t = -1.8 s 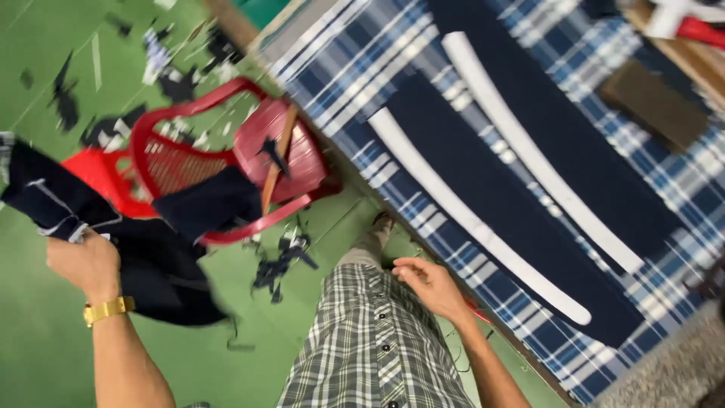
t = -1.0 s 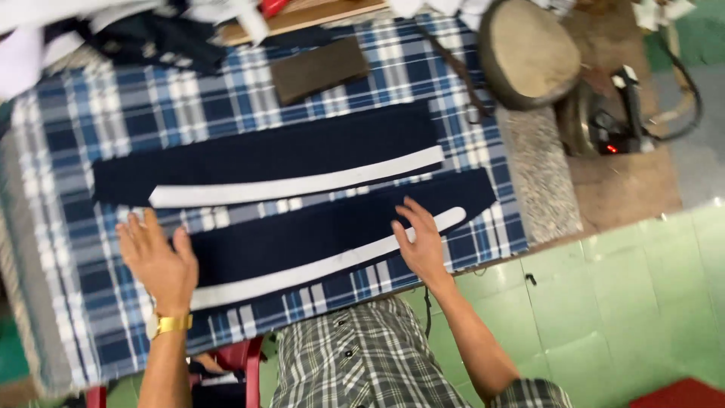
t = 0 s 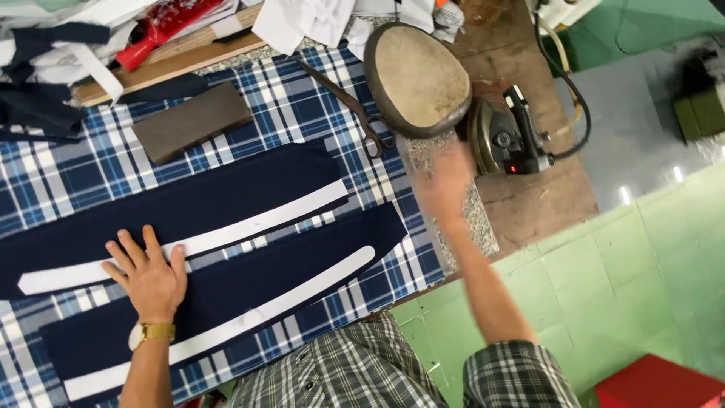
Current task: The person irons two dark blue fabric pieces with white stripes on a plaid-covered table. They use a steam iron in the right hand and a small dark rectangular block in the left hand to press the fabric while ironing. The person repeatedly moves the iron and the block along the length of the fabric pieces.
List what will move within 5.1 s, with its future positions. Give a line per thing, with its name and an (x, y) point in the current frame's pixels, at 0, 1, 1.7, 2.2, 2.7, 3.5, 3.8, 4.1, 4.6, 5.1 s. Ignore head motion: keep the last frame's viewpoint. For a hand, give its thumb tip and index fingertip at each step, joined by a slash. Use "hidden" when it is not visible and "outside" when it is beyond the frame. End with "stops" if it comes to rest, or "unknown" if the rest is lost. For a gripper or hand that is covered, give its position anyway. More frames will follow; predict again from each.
steam iron with black handle: (507, 136) (494, 217) (267, 322) (270, 325) (371, 269) (134, 395) outside (96, 404) (177, 373) (186, 363)
left hand: (179, 248)/(147, 228) (172, 321)/(157, 310) outside (78, 387)/(59, 380) (79, 387)/(59, 385) outside outside outside outside (221, 364)/(199, 358)
right hand: (425, 163)/(425, 152) (484, 194)/(501, 202) (216, 367)/(242, 335) (224, 358)/(233, 328) (344, 270)/(364, 258) outside outside outside/(60, 407) (114, 401)/(155, 368) outside/(156, 369)

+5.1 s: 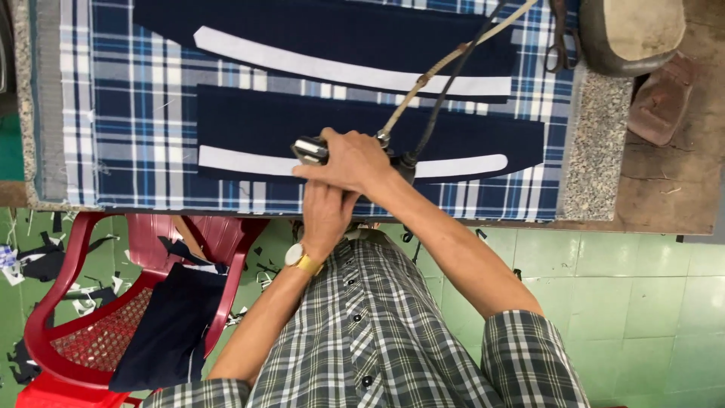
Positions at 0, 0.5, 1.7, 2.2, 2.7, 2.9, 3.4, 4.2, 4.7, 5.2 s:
steam iron with black handle: (353, 159) (448, 164) (397, 155) (336, 157) (509, 157) (522, 159) (568, 168) (555, 190) (311, 158) (209, 144)
dark rectangular pressing block: hidden hidden outside outside (381, 87) (362, 160) (437, 155) (432, 158) (103, 134) (74, 135)
left hand: (361, 186)/(347, 170) (274, 181)/(260, 170) (309, 11)/outside outside (348, 132)/(342, 74) (331, 190)/(336, 140) (424, 182)/(438, 159) (432, 184)/(448, 152) (143, 157)/(106, 135) (126, 156)/(92, 133)
right hand: (292, 172)/(323, 154) (398, 180)/(410, 173) (341, 172)/(363, 163) (280, 177)/(313, 178) (471, 169)/(484, 169) (484, 170)/(500, 169) (531, 163)/(547, 171) (535, 174)/(554, 193) (254, 181)/(261, 157) (149, 168)/(188, 154)

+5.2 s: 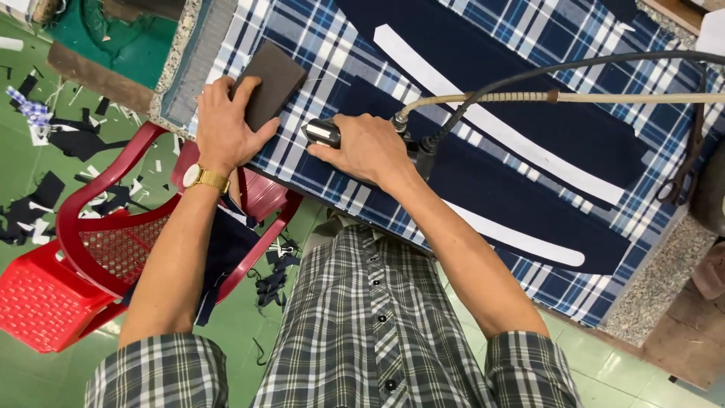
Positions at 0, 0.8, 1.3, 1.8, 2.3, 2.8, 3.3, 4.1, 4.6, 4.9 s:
steam iron with black handle: (369, 147) (382, 151) (491, 220) (499, 220) (503, 224) (549, 243) (621, 263) (528, 232) (537, 238) (634, 275)
dark rectangular pressing block: (263, 91) (277, 95) (380, 163) (384, 158) (379, 162) (382, 162) (514, 219) (372, 150) (371, 153) (419, 178)
left hand: (278, 118)/(256, 83) (287, 125)/(263, 78) (360, 185)/(383, 164) (356, 181)/(383, 138) (345, 182)/(374, 137) (345, 179)/(377, 134) (475, 236)/(515, 201) (335, 176)/(364, 132) (336, 176)/(361, 131) (375, 198)/(397, 149)
right hand: (309, 148)/(341, 146) (322, 153)/(342, 143) (443, 218)/(456, 217) (449, 225)/(463, 218) (464, 230)/(468, 218) (504, 251)/(507, 241) (585, 267)/(589, 264) (480, 244)/(486, 228) (494, 247)/(493, 228) (602, 268)/(597, 256)

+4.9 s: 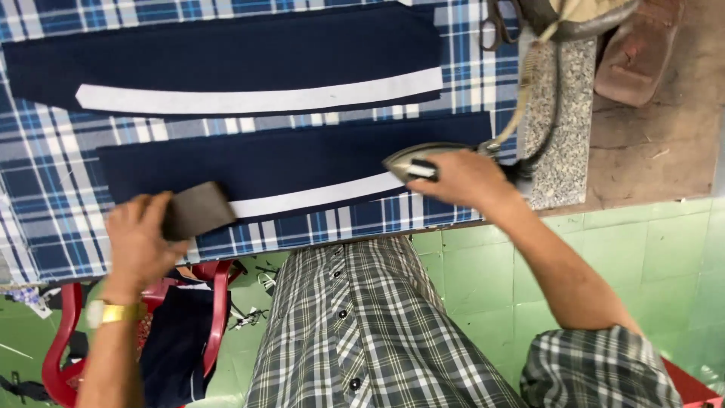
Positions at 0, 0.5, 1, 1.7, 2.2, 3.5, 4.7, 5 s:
steam iron with black handle: (453, 170) (518, 176) (507, 184) (200, 207) (121, 208) (324, 196) (430, 172) (267, 112)
dark rectangular pressing block: (181, 215) (401, 171) (381, 179) (35, 210) (21, 212) (161, 220) (207, 192) (71, 192)
left hand: (190, 245)/(168, 194) (403, 194)/(410, 148) (383, 204)/(385, 156) (66, 224)/(9, 213) (49, 223)/outside (176, 240)/(161, 194) (229, 212)/(186, 177) (108, 196)/(36, 194)
right hand: (411, 185)/(416, 170) (483, 169)/(505, 176) (476, 167)/(508, 173) (146, 248)/(176, 209) (56, 266)/(88, 212) (277, 227)/(299, 205) (395, 164)/(421, 159) (203, 116)/(251, 109)

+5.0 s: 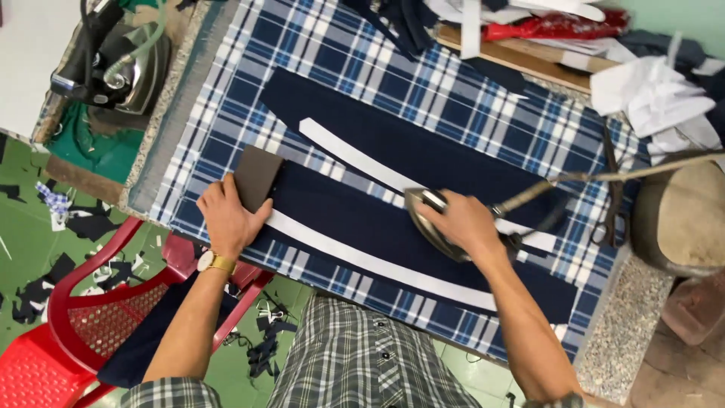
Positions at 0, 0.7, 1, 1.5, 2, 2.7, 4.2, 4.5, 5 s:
steam iron with black handle: (455, 224) (330, 118) (332, 122) (437, 184) (526, 228) (583, 248) (566, 258) (507, 236) (363, 148)
dark rectangular pressing block: (253, 186) (252, 180) (251, 184) (311, 146) (335, 146) (333, 143) (328, 142) (327, 143) (236, 128)
left hand: (273, 202)/(231, 175) (271, 194)/(231, 174) (272, 198)/(230, 175) (313, 179)/(317, 128) (326, 168)/(347, 131) (327, 166)/(348, 129) (326, 167)/(345, 127) (322, 166)/(345, 128) (244, 155)/(217, 114)
right hand: (413, 204)/(436, 211) (270, 116)/(308, 114) (283, 119)/(305, 106) (393, 180)/(408, 179) (493, 204)/(503, 217) (572, 210)/(581, 233) (549, 228)/(574, 252) (471, 226)/(488, 223) (306, 147)/(332, 143)

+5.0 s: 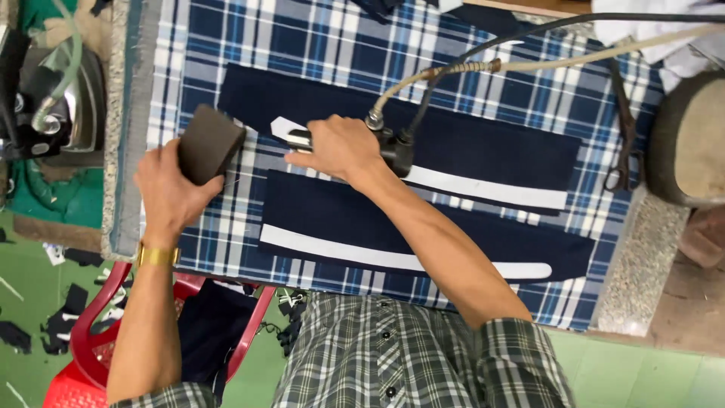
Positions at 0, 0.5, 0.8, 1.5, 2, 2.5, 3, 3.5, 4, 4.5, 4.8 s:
steam iron with black handle: (351, 147) (316, 127) (318, 132) (308, 140) (297, 136) (302, 136) (299, 140) (301, 144) (307, 141) stops
dark rectangular pressing block: (204, 153) (196, 195) (197, 198) (185, 205) (183, 211) stops
left hand: (222, 180)/(178, 141) (216, 217)/(169, 186) (217, 212)/(168, 186) (214, 214)/(163, 190) (334, 163)/(303, 147) (312, 166)/(298, 147) (236, 213)/(217, 202) (252, 203)/(235, 187) stops
right hand: (287, 162)/(315, 148) (256, 142)/(281, 117) (250, 145)/(281, 116) (238, 139)/(282, 129) (237, 138)/(281, 129) (238, 139)/(283, 132) (238, 144)/(276, 132) (241, 147)/(278, 124) (254, 142)/(287, 119) stops

